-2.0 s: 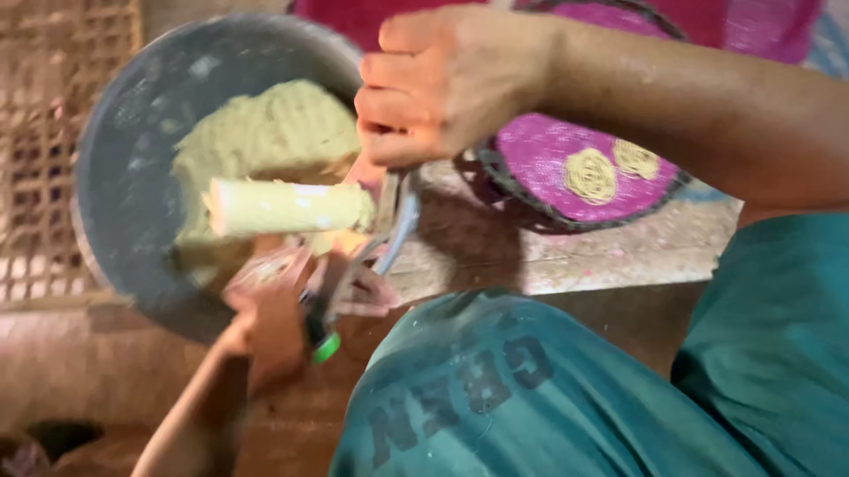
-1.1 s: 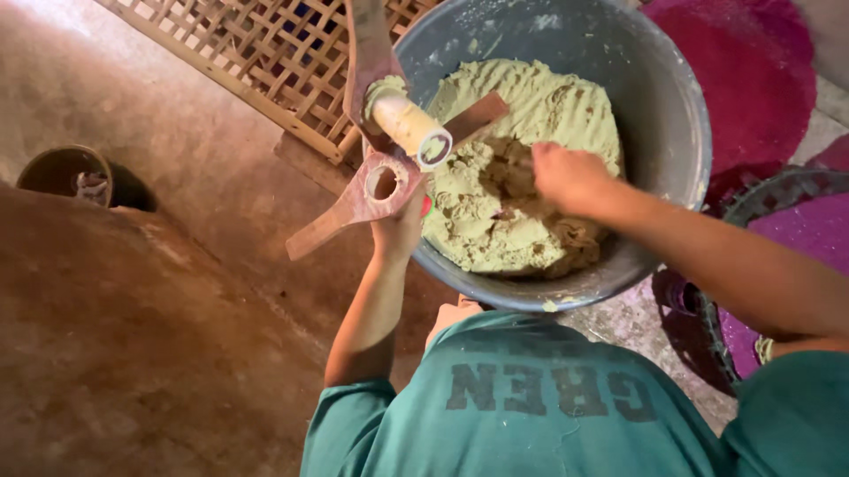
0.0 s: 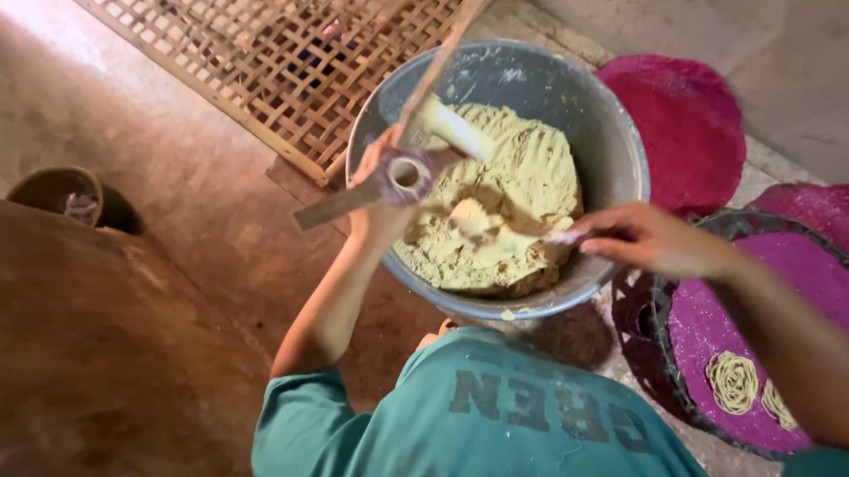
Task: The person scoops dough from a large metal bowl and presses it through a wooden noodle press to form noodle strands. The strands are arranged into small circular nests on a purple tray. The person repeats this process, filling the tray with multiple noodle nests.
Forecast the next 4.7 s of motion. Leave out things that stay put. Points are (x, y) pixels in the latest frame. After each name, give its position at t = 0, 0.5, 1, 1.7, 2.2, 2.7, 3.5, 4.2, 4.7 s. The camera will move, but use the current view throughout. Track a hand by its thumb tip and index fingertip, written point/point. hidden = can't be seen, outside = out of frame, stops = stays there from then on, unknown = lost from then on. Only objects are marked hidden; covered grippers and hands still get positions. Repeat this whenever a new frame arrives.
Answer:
wooden noodle press half with barrel and nozzle: (405, 176) (444, 206) (419, 163) (452, 177) (360, 151) (494, 246) (538, 226) outside outside
wooden noodle press half with white plunger: (418, 106) (496, 164) (446, 88) (482, 109) (386, 80) (660, 213) (581, 220) outside outside
flat wooden dough spatula: (547, 240) (609, 205) (502, 213) (547, 204) (499, 225) (566, 215) stops
left hand: (438, 172)/(415, 134) (478, 217)/(471, 175) (449, 169)/(431, 120) (456, 166)/(446, 117) (403, 174)/(397, 141) (528, 280)/(529, 235) (531, 242)/(514, 185) (422, 256)/(413, 239) (416, 252)/(409, 238)
right hand: (576, 248)/(555, 241) (531, 226)/(519, 204) (524, 229)/(510, 194) (553, 218)/(539, 206) (567, 239)/(537, 200) (667, 186)/(637, 110) (623, 284)/(613, 223) outside outside

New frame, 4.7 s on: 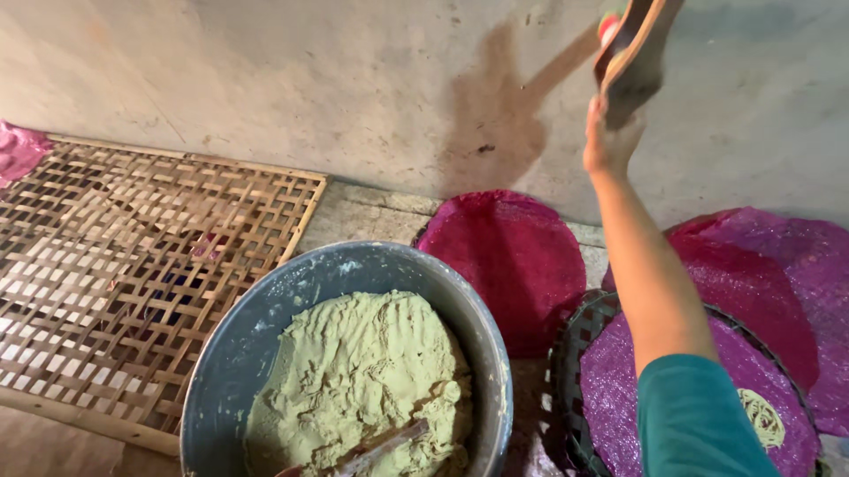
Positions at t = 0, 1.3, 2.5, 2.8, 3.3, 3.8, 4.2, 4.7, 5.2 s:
wooden noodle press half with barrel and nozzle: (616, 53) (626, 15) outside (717, 395) (627, 396) (608, 384) (626, 375) (638, 364) (657, 383)
wooden noodle press half with white plunger: (639, 64) (656, 28) outside (763, 387) (649, 378) (628, 368) (649, 356) (661, 349) (681, 364)
round basket tray with purple liner: (703, 391) (703, 391) (628, 354) stops
left hand: (312, 459)/(299, 446) (311, 465)/(307, 454) (554, 389)/(532, 370) (549, 374)/(506, 338) (530, 323)/(567, 334) (514, 306)/(548, 323) (529, 297)/(564, 315) (538, 287)/(580, 303) (584, 354)/(605, 351)
right hand: (594, 107)/(601, 101) (616, 69)/(606, 68) outside (835, 446)/(772, 472) (689, 396)/(697, 421) (665, 384)/(661, 387) (688, 367)/(701, 388) (696, 359)/(710, 376) (721, 383)/(733, 405)

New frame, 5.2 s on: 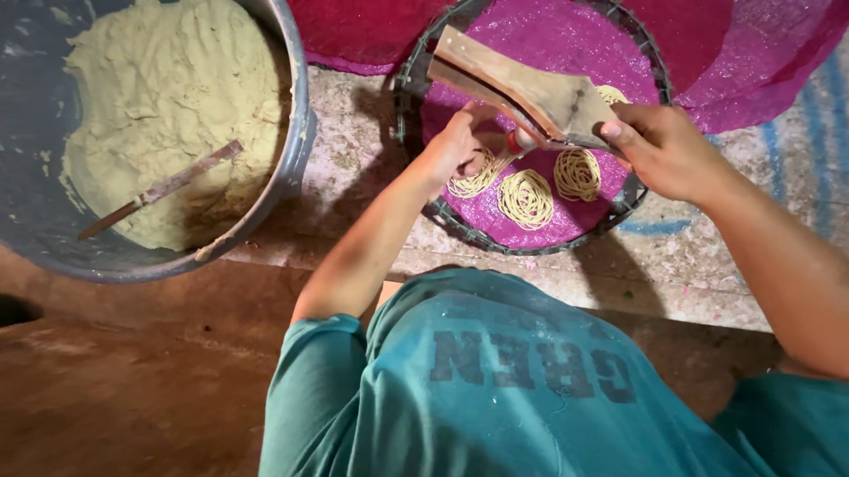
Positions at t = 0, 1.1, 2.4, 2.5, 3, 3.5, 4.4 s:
wooden noodle press half with barrel and nozzle: (537, 133) (662, 110) (439, 345) (402, 359) (56, 289) outside outside
wooden noodle press half with white plunger: (566, 106) (710, 104) (529, 419) (470, 408) (97, 203) outside outside
flat wooden dough spatula: (163, 188) (163, 188) (163, 188) (163, 188) (139, 193) (125, 196) (91, 165)
left hand: (468, 112)/(497, 109) (507, 159)/(502, 151) (465, 376)/(473, 344) (442, 380)/(450, 348) (191, 281)/(206, 263) outside outside
right hand: (602, 122)/(610, 147) (734, 156)/(674, 158) (564, 425)/(529, 300) (515, 411)/(524, 327) (99, 108)/(97, 120) (130, 199)/(137, 175) (96, 166)/(103, 167)

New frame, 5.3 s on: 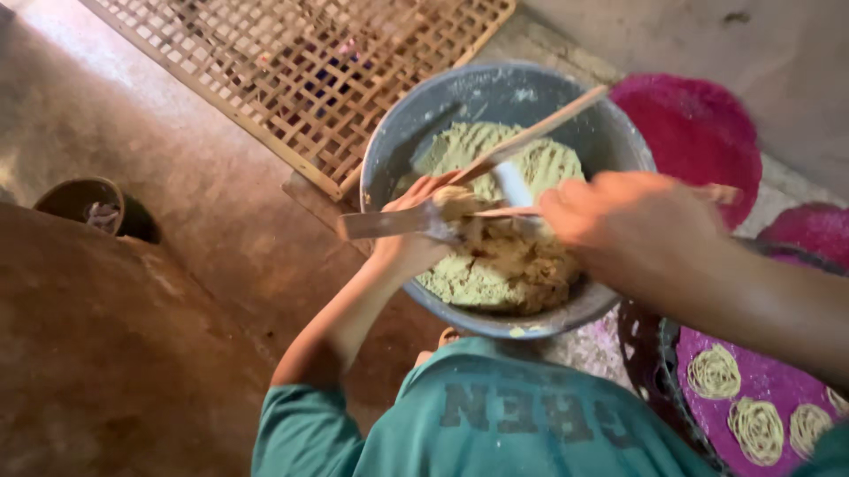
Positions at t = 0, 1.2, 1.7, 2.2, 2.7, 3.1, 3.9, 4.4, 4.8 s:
wooden noodle press half with barrel and nozzle: (444, 215) (467, 194) (427, 166) (432, 142) (588, 282) (715, 397) outside (827, 376) (825, 379)
wooden noodle press half with white plunger: (491, 159) (512, 125) (443, 84) (425, 69) (713, 229) outside outside outside outside
flat wooden dough spatula: (528, 212) (504, 201) (496, 212) (501, 215) (487, 224) stops
left hand: (467, 227)/(466, 197) (481, 207)/(476, 174) (432, 151)/(413, 119) (436, 140)/(430, 104) (583, 317)/(599, 293) (720, 446)/(761, 412) (848, 296)/outside (788, 244)/(803, 258) (791, 232)/(812, 252)
right hand: (578, 220)/(566, 210) (536, 213)/(532, 200) (506, 231)/(497, 191) (511, 231)/(499, 203) (773, 240)/(677, 167) outside outside outside outside

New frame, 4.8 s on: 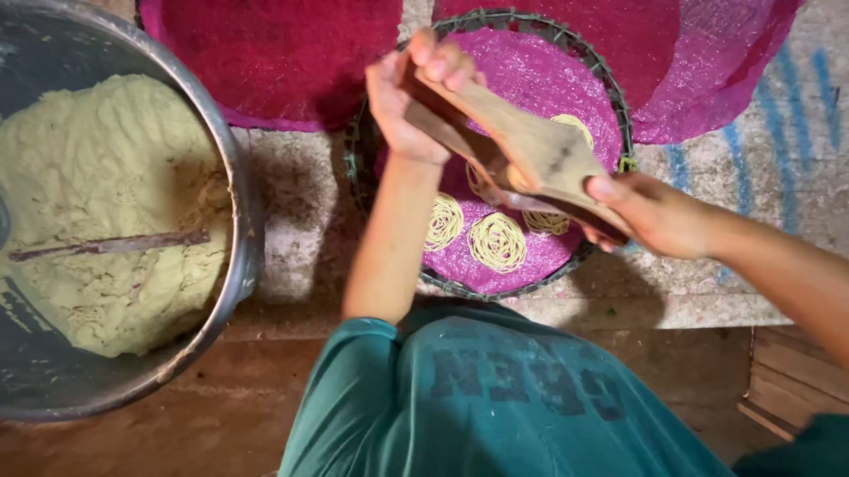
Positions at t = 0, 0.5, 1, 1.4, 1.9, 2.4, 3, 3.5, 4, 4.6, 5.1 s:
wooden noodle press half with barrel and nozzle: (504, 183) (500, 178) (540, 169) (550, 131) (600, 110) (709, 151) (706, 170) (564, 157) (461, 185) (453, 201) (435, 201)
wooden noodle press half with white plunger: (550, 156) (547, 152) (587, 148) (591, 120) (662, 105) (772, 172) (768, 189) (620, 148) (518, 157) (476, 178) (463, 173)
round basket tray with purple liner: (494, 154) (494, 154) (494, 154) (494, 154) (494, 154) (494, 154) (523, 154) (531, 169) (490, 182) stops
left hand: (393, 53)/(418, 67) (395, 41)/(425, 53) (482, 56)/(499, 69) (475, 122)/(486, 116) (502, 151)/(509, 132) (525, 135)/(519, 134) (426, 88)/(408, 36) (435, 188)/(388, 140) (476, 228)/(491, 180) (320, 120)/(357, 139) (277, 114)/(327, 128)
right hand: (599, 182)/(593, 230) (589, 173)/(582, 225) (637, 173)/(623, 216) (626, 151)/(605, 181) (700, 160)/(615, 167) (798, 229)/(695, 188) (796, 244)/(686, 207) (643, 207)/(554, 222) (580, 225)/(550, 216) (516, 191)/(514, 196) (503, 184)/(518, 208)

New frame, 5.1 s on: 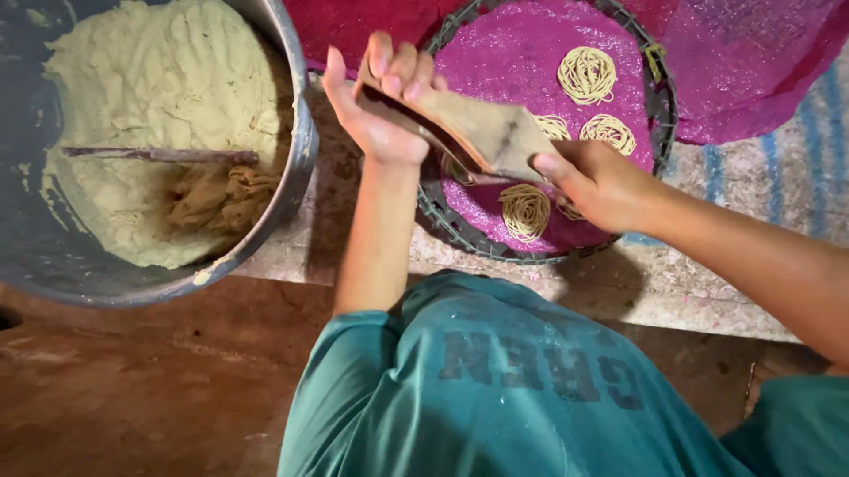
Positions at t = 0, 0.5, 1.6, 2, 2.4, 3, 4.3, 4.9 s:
wooden noodle press half with barrel and nozzle: (471, 166) (499, 128) (705, 162) (722, 224) (556, 149) (454, 161) (463, 128) (566, 124)
wooden noodle press half with white plunger: (504, 140) (539, 103) (755, 176) (760, 241) (600, 144) (480, 144) (493, 109) (604, 116)
round basket tray with purple liner: (541, 125) (541, 125) (541, 125) (541, 125) (541, 125) (541, 125) (541, 125) (508, 160)
small coiled noodle nest: (458, 172) (458, 172) (485, 173) (338, 132) hidden hidden hidden hidden
left hand: (330, 56)/(377, 77) (371, 5)/(428, 22) (472, 176)/(485, 163) (284, 117)/(298, 86) (168, 116)/(207, 12) (349, 53)/(376, 81) (436, 142)/(442, 113) (402, 195)/(420, 158)
right hand: (543, 156)/(551, 188) (574, 122)/(569, 143) (764, 246)/(671, 230) (758, 291)/(675, 256) (625, 179)/(578, 204) (518, 154)/(522, 171) (526, 125)/(536, 146) (632, 158)/(588, 176)

